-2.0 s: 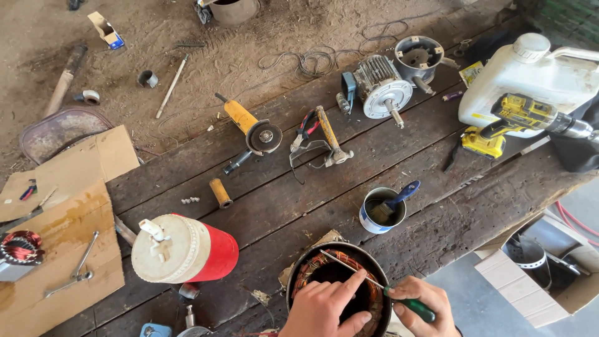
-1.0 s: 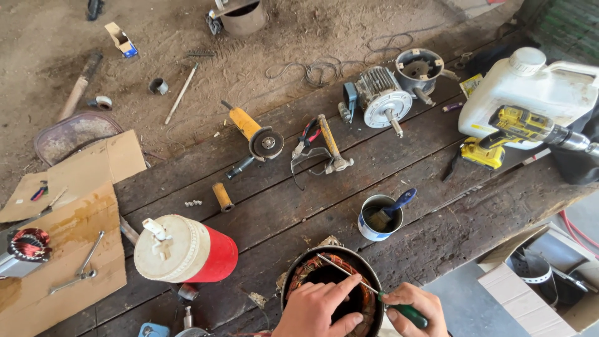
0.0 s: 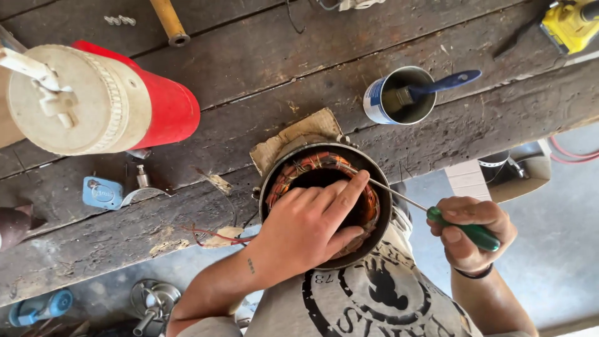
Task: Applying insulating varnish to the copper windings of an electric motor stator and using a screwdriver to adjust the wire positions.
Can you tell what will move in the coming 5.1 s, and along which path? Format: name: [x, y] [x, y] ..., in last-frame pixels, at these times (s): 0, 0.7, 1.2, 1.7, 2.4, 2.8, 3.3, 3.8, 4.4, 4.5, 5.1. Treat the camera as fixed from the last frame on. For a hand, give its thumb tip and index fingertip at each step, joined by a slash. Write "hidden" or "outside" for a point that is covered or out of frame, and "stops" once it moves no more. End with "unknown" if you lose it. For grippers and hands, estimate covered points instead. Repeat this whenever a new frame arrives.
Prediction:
green-handled screwdriver: [426, 210] [434, 191] [433, 184] [435, 178] [437, 180] [435, 181] [434, 183] [426, 189] [433, 192] [434, 193] [428, 179]
motor stator with copper windings: [325, 204] [319, 197] [319, 190] stops
left hand: [362, 228]/[364, 174] [363, 224]/[357, 167] [364, 219]/[356, 162] [363, 217]/[355, 160] [361, 216]/[353, 158] [361, 215]/[350, 157] [360, 211]/[349, 156] [361, 211]/[349, 156] [363, 219]/[353, 161] [362, 220]/[353, 161] [361, 217]/[346, 159]
right hand: [451, 230]/[453, 217] [457, 206]/[461, 198] [462, 210]/[454, 194] [459, 196]/[455, 188] [454, 195]/[458, 183] [451, 194]/[457, 185] [452, 198]/[456, 189] [443, 206]/[446, 197] [451, 211]/[456, 202] [454, 212]/[459, 202] [448, 194]/[452, 186]

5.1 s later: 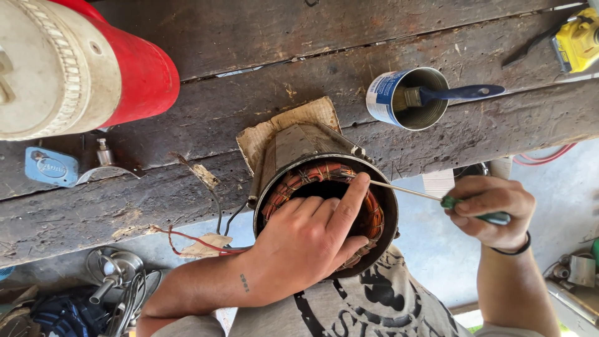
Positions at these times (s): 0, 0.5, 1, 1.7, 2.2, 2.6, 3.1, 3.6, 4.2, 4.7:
green-handled screwdriver: [436, 198] [436, 196] [445, 197] [438, 172] [447, 171] [443, 182] [453, 194] [447, 189] [456, 191] [450, 188]
motor stator with copper windings: [323, 207] [324, 207] [323, 205] [323, 205] [323, 197] [322, 195] [324, 198] [324, 187] [322, 189] [320, 189]
left hand: [366, 237]/[364, 177] [367, 235]/[363, 175] [367, 239]/[367, 177] [365, 234]/[361, 170] [368, 231]/[364, 166] [366, 231]/[368, 169] [371, 227]/[374, 167] [373, 217]/[368, 162] stops
right hand: [455, 217]/[462, 211] [458, 214]/[464, 205] [469, 216]/[475, 208] [463, 187]/[467, 175] [475, 187]/[475, 175] [465, 194]/[471, 185] [478, 206]/[479, 197] [473, 202]/[478, 193] [478, 204]/[482, 197] [478, 198]/[481, 191]

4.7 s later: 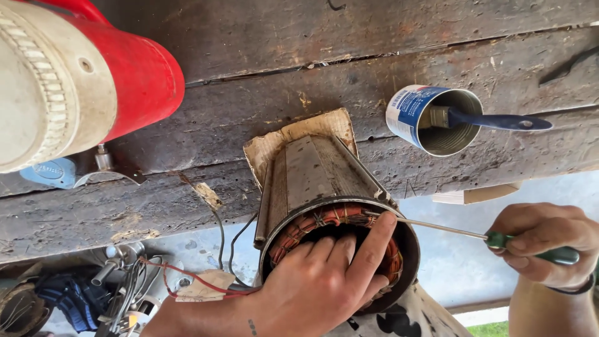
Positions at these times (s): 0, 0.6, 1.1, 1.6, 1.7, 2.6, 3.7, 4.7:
green-handled screwdriver: [479, 236] [484, 231] [482, 227] [488, 238] [489, 239] [489, 240] [489, 243] [500, 251]
right hand: [511, 253]/[517, 247] [516, 247]/[521, 240] [515, 243]/[519, 235] [517, 258]/[525, 253] [517, 257]/[527, 254] [533, 259]/[530, 248] [528, 264]/[531, 254] [534, 272]/[533, 254]

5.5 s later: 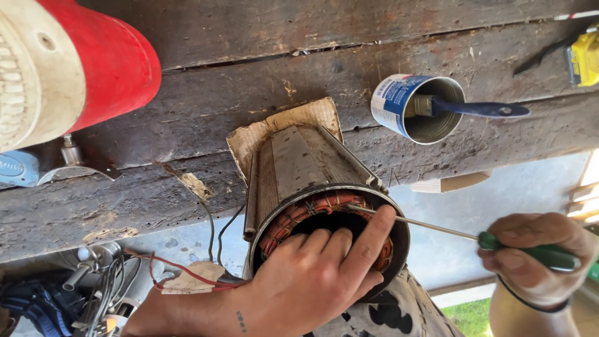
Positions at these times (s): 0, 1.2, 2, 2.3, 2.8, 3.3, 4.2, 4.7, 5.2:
green-handled screwdriver: [471, 237] [471, 200] [443, 145] stops
blue-handled paintbrush: [463, 108] [463, 108] [489, 117] [464, 126] [481, 142] [496, 158] outside [460, 324] [445, 336]
motor stator with copper windings: [326, 227] [330, 232] [359, 313] [351, 302] [356, 321] [347, 300] [335, 268] stops
left hand: [384, 269]/[389, 211] [383, 284]/[397, 233] outside outside outside unknown
right hand: [503, 256]/[514, 239] [522, 200]/[506, 200] [511, 127]/[536, 81] [457, 127]/[452, 121] [479, 145]/[489, 140] [496, 158]/[502, 158] [440, 303]/[483, 320] [441, 304]/[469, 327] [426, 326]/outside

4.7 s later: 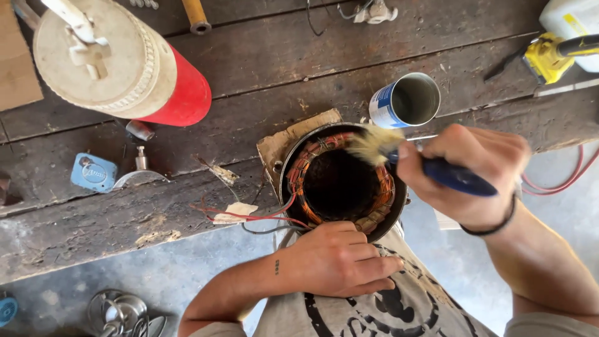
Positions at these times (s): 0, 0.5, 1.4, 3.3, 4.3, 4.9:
blue-handled paintbrush: [421, 164] [416, 182] [424, 166] [413, 121] [427, 106] [432, 137]
motor stator with copper windings: [343, 183] [339, 182] [339, 170] [342, 158] [355, 168] [354, 173]
left hand: [398, 281]/[395, 262] [395, 285]/[395, 264] [379, 284]/[389, 263] [324, 211]/[335, 233] [370, 238]/[373, 227] [373, 244]/[374, 233]
right hand: [401, 144]/[429, 167] [399, 170]/[420, 181] [424, 208]/[448, 202] [409, 163]/[424, 147] [385, 107]/[422, 129] [395, 135]/[409, 161]

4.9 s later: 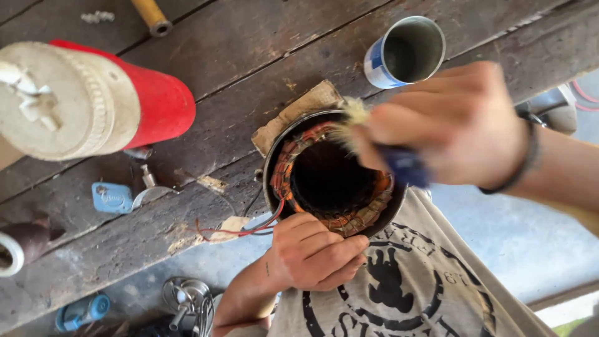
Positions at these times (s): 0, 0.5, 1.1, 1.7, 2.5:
blue-handled paintbrush: [386, 152] [389, 186] [381, 202] [438, 149] [406, 170]
left hand: [363, 253]/[364, 239] [362, 255]/[361, 240] [370, 261]/[366, 236] [370, 263]/[372, 234] [359, 266]/[365, 244]
right hand: [357, 138]/[380, 164] [358, 190]/[393, 187] [349, 195]/[389, 210] [399, 134]/[441, 149] [369, 133]/[398, 139]

